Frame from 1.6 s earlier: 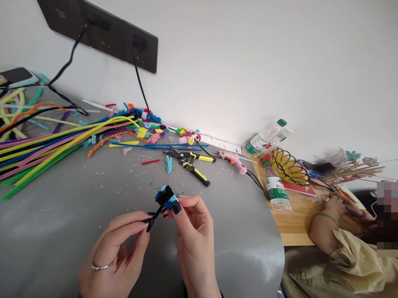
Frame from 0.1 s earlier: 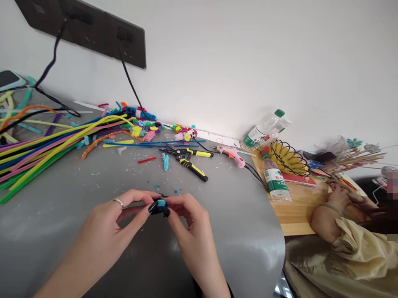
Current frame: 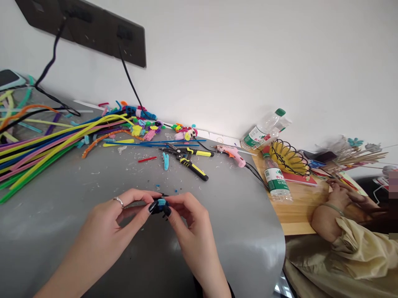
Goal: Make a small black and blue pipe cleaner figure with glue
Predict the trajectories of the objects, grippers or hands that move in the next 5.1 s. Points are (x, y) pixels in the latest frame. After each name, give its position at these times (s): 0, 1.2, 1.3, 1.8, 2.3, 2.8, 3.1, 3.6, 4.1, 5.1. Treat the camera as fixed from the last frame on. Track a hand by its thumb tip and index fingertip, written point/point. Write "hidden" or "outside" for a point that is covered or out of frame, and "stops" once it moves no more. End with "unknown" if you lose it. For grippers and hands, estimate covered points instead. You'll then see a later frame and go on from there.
black and blue pipe cleaner figure: (160, 206) (161, 209) (161, 209) (162, 204) (155, 210) (155, 209) (156, 208) (152, 208) (154, 208) (122, 201)
left hand: (155, 202)/(156, 204) (157, 203)/(153, 204) (155, 203)/(152, 201) (153, 211)/(157, 196) (146, 206)/(154, 198) (147, 212)/(155, 200) (149, 214)/(145, 202) (149, 208)/(143, 201) (150, 204)/(151, 202) (117, 195)/(116, 187)
right hand: (166, 208)/(158, 207) (159, 213)/(159, 203) (158, 213)/(159, 203) (163, 208)/(166, 197) (156, 216)/(156, 208) (157, 215)/(162, 209) (157, 215)/(166, 208) (151, 219)/(161, 216) (152, 219)/(159, 219) (198, 172)/(196, 156)

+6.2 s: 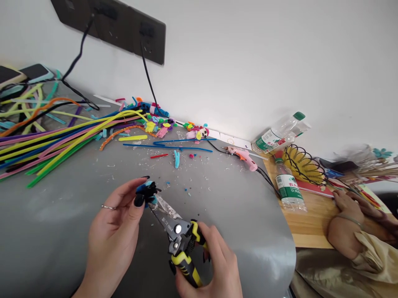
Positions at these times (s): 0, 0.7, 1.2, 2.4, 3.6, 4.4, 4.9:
black and blue pipe cleaner figure: (147, 193) (148, 197) (149, 197) (148, 192) (154, 186) stops
yellow and black wire cutters: (180, 236) (180, 236) (180, 236) (178, 234) (179, 227) stops
left hand: (145, 189)/(141, 180) (146, 195)/(140, 187) (147, 198)/(140, 187) (148, 195)/(148, 183) (160, 184)/(155, 180) stops
right hand: (184, 262)/(192, 224) (181, 261)/(191, 225) (181, 263)/(192, 225) (183, 256)/(192, 221) (183, 245)/(192, 216) stops

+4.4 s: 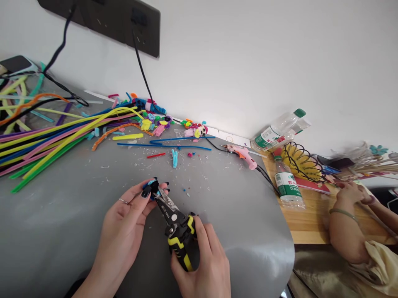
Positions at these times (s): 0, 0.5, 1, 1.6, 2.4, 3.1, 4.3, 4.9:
yellow and black wire cutters: (177, 228) (177, 228) (178, 227) (177, 228) (177, 228) (177, 229) (177, 230) (211, 184)
right hand: (185, 247)/(191, 216) (184, 248)/(191, 217) (184, 248)/(190, 217) (182, 249)/(191, 216) (183, 248)/(191, 217) (182, 248)/(191, 217) (179, 253)/(191, 218) (220, 201)/(218, 178)

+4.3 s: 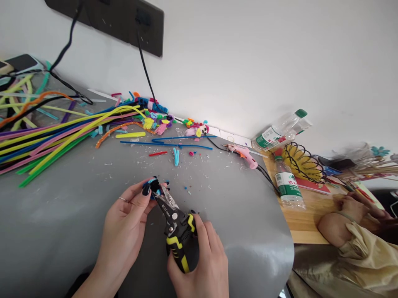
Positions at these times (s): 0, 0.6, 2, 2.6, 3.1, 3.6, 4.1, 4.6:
black and blue pipe cleaner figure: (154, 187) (153, 192) (177, 184) (183, 186) stops
yellow and black wire cutters: (178, 227) (211, 183) (219, 178) stops
left hand: (153, 184)/(152, 180) (158, 187)/(155, 182) (160, 181)/(161, 180) (159, 189)/(164, 192) (160, 199)/(168, 197) (154, 208)/(168, 197) (146, 206)/(164, 192) (134, 197)/(152, 184)
right hand: (180, 249)/(191, 216) (221, 200)/(219, 176) (183, 189)/(172, 176) (183, 195)/(169, 196) (186, 197)/(172, 201) (192, 195)/(183, 200) (194, 194)/(181, 197) (210, 198)/(201, 190)

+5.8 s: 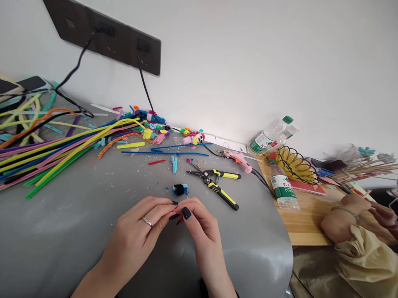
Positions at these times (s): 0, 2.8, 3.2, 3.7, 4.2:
black and blue pipe cleaner figure: (180, 190) (180, 190) (180, 190) (180, 190) (183, 201)
long black pipe cleaner: hidden (140, 174) (217, 200) (257, 198) (263, 202)
left hand: (170, 209)/(180, 213) (110, 216)/(117, 205) (164, 212)/(174, 212) (176, 190)/(177, 179) (179, 201)/(185, 197)
right hand: (182, 206)/(167, 217) (89, 211)/(98, 195) (204, 202)/(196, 200) (215, 196)/(207, 199) (212, 198)/(205, 199)

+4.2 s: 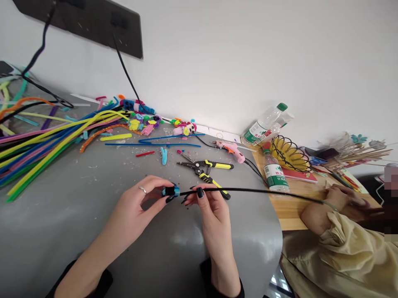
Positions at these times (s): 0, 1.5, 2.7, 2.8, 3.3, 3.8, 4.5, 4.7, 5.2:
black and blue pipe cleaner figure: (171, 192) (168, 200) (165, 200) (165, 199) (152, 194) (118, 188) (122, 189) (132, 193) (141, 202)
long black pipe cleaner: (252, 190) (254, 213) (241, 212) (234, 208) (211, 195) (167, 160) (159, 158) stops
pink hot glue gun: (231, 150) (231, 150) (231, 150) (231, 150) (231, 150) (231, 150) (233, 146) (245, 137) (190, 172)
left hand: (167, 193)/(173, 188) (168, 201)/(165, 191) (164, 198)/(163, 189) (165, 198)/(163, 189) (149, 191)/(147, 183) (115, 183)/(110, 176) (120, 186)/(121, 174) (132, 194)/(130, 181) (141, 204)/(138, 190)
right hand: (199, 188)/(194, 189) (185, 196)/(185, 202) (184, 197)/(182, 205) (183, 197)/(182, 205) (178, 194)/(177, 205) (164, 159)/(164, 169) (232, 146)/(236, 147) (240, 146)/(243, 146) (201, 179)/(204, 177)

